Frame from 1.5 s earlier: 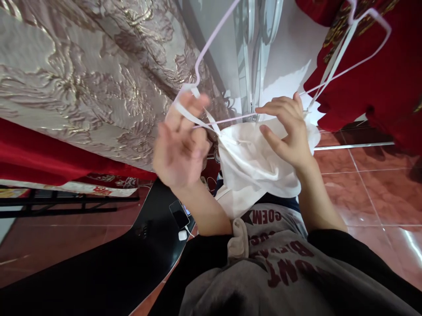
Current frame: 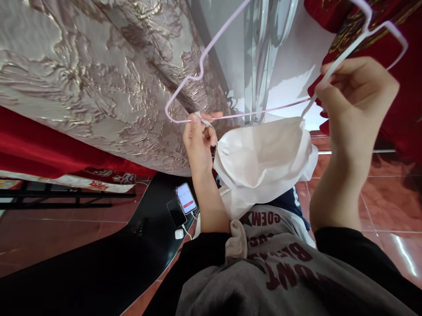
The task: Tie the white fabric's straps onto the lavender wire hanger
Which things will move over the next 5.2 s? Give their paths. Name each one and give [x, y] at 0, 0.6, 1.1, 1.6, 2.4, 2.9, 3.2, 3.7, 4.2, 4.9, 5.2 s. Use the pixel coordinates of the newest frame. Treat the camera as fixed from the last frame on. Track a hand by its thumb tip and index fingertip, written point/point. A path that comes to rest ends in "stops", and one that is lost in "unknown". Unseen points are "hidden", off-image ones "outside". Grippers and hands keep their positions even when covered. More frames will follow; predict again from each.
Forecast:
lavender wire hanger: [286, 57] [294, 54] [284, 61] [287, 60] [284, 56] [286, 56] [284, 57] [278, 61] [285, 59] [269, 60] [280, 57]
white fabric top with straps: [264, 163] [274, 166] [259, 165] [263, 165] [271, 165] [273, 160] [267, 165] [266, 168] [265, 164] [264, 162] [259, 164]
left hand: [188, 111]/[209, 113] [192, 106]/[212, 122] [172, 127]/[173, 116] [184, 89]/[198, 72] [175, 110]/[192, 125] [170, 106]/[190, 126] [169, 109]/[190, 128] [170, 109]/[189, 128] [176, 109]/[197, 125] [132, 107]/[180, 86] [144, 123]/[141, 103]
right hand: [312, 86]/[313, 74] [408, 99]/[400, 86] [296, 111]/[279, 112] [295, 110]/[278, 115] [374, 80]/[370, 78] [350, 68]/[362, 61] [329, 78]/[338, 82] [325, 72]/[320, 66] [351, 62]/[352, 71] [252, 131]/[242, 110] [254, 132]/[246, 109]

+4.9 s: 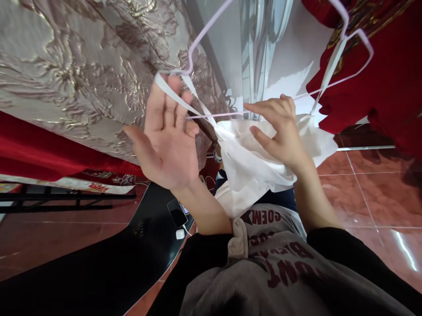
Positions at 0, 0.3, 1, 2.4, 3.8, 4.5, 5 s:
lavender wire hanger: [268, 57] [279, 54] [261, 57] [270, 54] [277, 54] [269, 55] [277, 53]
left hand: [128, 106]/[177, 84] [142, 123]/[138, 103] [200, 111]/[207, 120] [200, 107]/[207, 122] [175, 64]/[191, 73] [168, 105]/[192, 117] [175, 107]/[194, 118]
right hand: [252, 130]/[241, 108] [253, 131]/[245, 108] [308, 97]/[317, 72] unknown

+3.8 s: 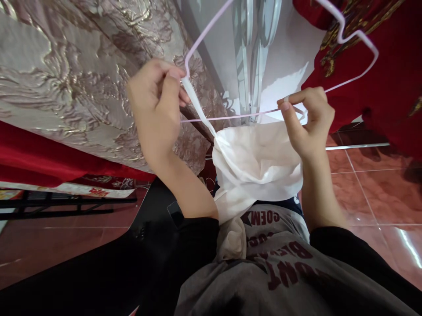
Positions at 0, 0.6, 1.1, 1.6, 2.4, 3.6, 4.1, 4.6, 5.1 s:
lavender wire hanger: [268, 57] [259, 59] [267, 56] [266, 59] [281, 59] [277, 59] stops
white fabric top with straps: [258, 165] [261, 166] [262, 165] [262, 164] [260, 164] [258, 163] [259, 164] [258, 160] [267, 165]
left hand: [168, 70]/[184, 78] [162, 110]/[187, 120] [169, 111]/[189, 121] [175, 112]/[195, 120] [178, 116]/[188, 84] [184, 116]/[188, 123] [179, 114]/[188, 124] [184, 115]/[186, 122] [183, 115]/[191, 122]
right hand: [283, 104]/[277, 114] [348, 92]/[338, 91] unknown

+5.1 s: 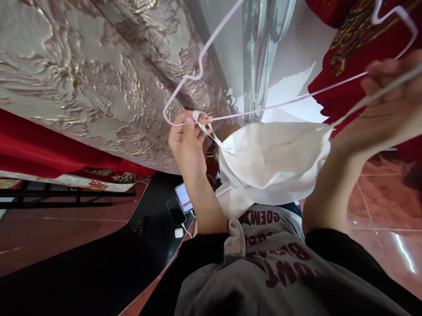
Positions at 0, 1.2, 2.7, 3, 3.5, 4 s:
lavender wire hanger: [289, 54] [283, 58] [289, 53] [276, 56] [282, 57] [280, 57]
white fabric top with straps: [272, 165] [262, 165] [270, 165] [263, 167] [263, 166] [258, 163]
left hand: [188, 110]/[195, 118] [178, 74]/[176, 68] [173, 104]/[191, 121] [178, 105]/[196, 116] [188, 139]/[208, 118] [152, 120]/[163, 105]
right hand: outside/[375, 63] [284, 117]/[283, 112] unknown

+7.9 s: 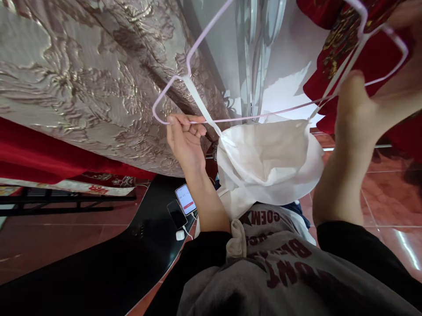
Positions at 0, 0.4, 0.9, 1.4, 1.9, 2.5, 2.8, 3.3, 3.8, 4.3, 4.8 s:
lavender wire hanger: [278, 57] [266, 60] [260, 60] [266, 59] [257, 61] [270, 58] [274, 56] [263, 56] [275, 57] [261, 58] [270, 57]
white fabric top with straps: [268, 163] [258, 165] [258, 163] [255, 163] [254, 164] [257, 162] [257, 161] [262, 160] [267, 159] [258, 164] [258, 164]
left hand: [160, 107]/[185, 126] [180, 114]/[200, 118] [88, 150]/[145, 92] [123, 135]/[130, 108] [183, 115]/[192, 128] [182, 114]/[188, 127] [185, 113]/[191, 126] [182, 113]/[189, 127] [182, 113]/[191, 127] [167, 124]/[168, 117] [157, 90]/[170, 81]
right hand: [344, 62]/[360, 29] [264, 121]/[256, 113] [266, 121]/[256, 111] [269, 122]/[259, 110] [316, 99]/[351, 51] [342, 50]/[338, 74] [337, 25]/[344, 45] [412, 42]/[373, 77] outside [288, 109]/[276, 111] [293, 107]/[283, 113]

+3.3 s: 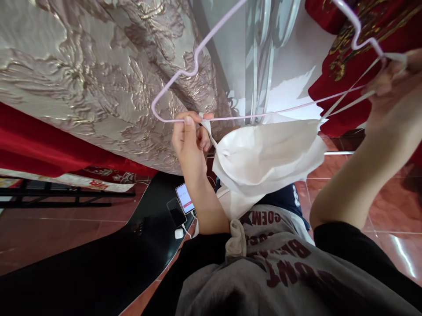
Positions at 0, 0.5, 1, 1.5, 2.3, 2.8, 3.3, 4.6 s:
lavender wire hanger: [274, 58] [286, 59] [271, 60] [280, 59] [272, 59] [272, 58] [276, 60] [270, 63]
white fabric top with straps: [266, 161] [272, 159] [263, 164] [263, 163] [266, 165] [273, 161] [267, 164] [257, 164]
left hand: [191, 110]/[197, 124] [192, 110]/[199, 125] [175, 121]/[176, 114] [169, 87]/[183, 78] [160, 97]/[169, 100] [174, 105]/[184, 118] [178, 107]/[187, 119] [175, 113]/[184, 111]
right hand: [419, 50]/[378, 83] outside [294, 111]/[283, 112] [300, 109]/[289, 114] [301, 116]/[280, 115] [372, 75]/[382, 65] [321, 91]/[326, 78] [273, 127]/[263, 116]

